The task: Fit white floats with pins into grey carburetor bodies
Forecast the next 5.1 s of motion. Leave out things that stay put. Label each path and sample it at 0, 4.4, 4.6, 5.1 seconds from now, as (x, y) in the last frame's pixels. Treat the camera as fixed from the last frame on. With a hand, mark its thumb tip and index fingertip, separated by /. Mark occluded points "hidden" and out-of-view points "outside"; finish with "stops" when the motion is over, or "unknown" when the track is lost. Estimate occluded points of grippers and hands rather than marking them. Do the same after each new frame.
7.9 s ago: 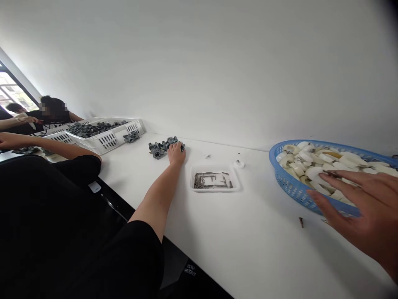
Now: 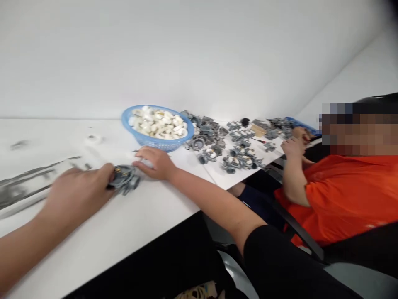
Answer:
white plastic float: (136, 155) (131, 150) (130, 150) (133, 146)
right hand: (131, 164)/(134, 158) (131, 157)/(133, 155) (131, 156)/(136, 155) (133, 152)/(137, 154)

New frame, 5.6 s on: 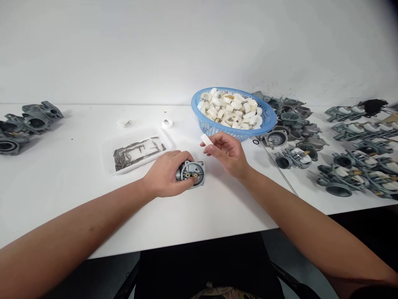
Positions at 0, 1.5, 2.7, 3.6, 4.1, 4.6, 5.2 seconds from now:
grey carburetor body: (191, 173) (186, 164) (191, 168) stops
white plastic float: (206, 140) (192, 161) (196, 160) (195, 160) stops
left hand: (195, 177)/(191, 168) (198, 171)/(184, 161) (203, 185)/(192, 157) (203, 182)/(195, 150) (202, 182)/(198, 153) (203, 183)/(195, 156) (202, 175)/(193, 158)
right hand: (206, 148)/(210, 149) (199, 166)/(188, 157) (199, 170)/(200, 158) (202, 173)/(199, 157) (214, 150)/(214, 151) (222, 149)/(224, 153) (216, 146)/(216, 136)

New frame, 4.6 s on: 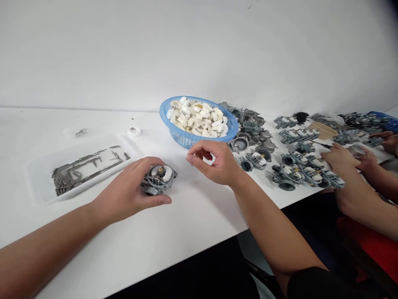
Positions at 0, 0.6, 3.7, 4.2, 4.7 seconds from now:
grey carburetor body: (157, 179) (156, 180) hidden hidden (148, 173)
white plastic float: (162, 174) (159, 175) hidden hidden (149, 166)
small metal pin: hidden hidden (168, 158) (166, 166) (164, 168)
left hand: (171, 196)/(163, 167) (168, 188)/(159, 170) unknown
right hand: (187, 159)/(190, 162) (180, 156)/(181, 145) (178, 153)/(168, 154) (168, 173)/(164, 168) (165, 170)/(164, 170)

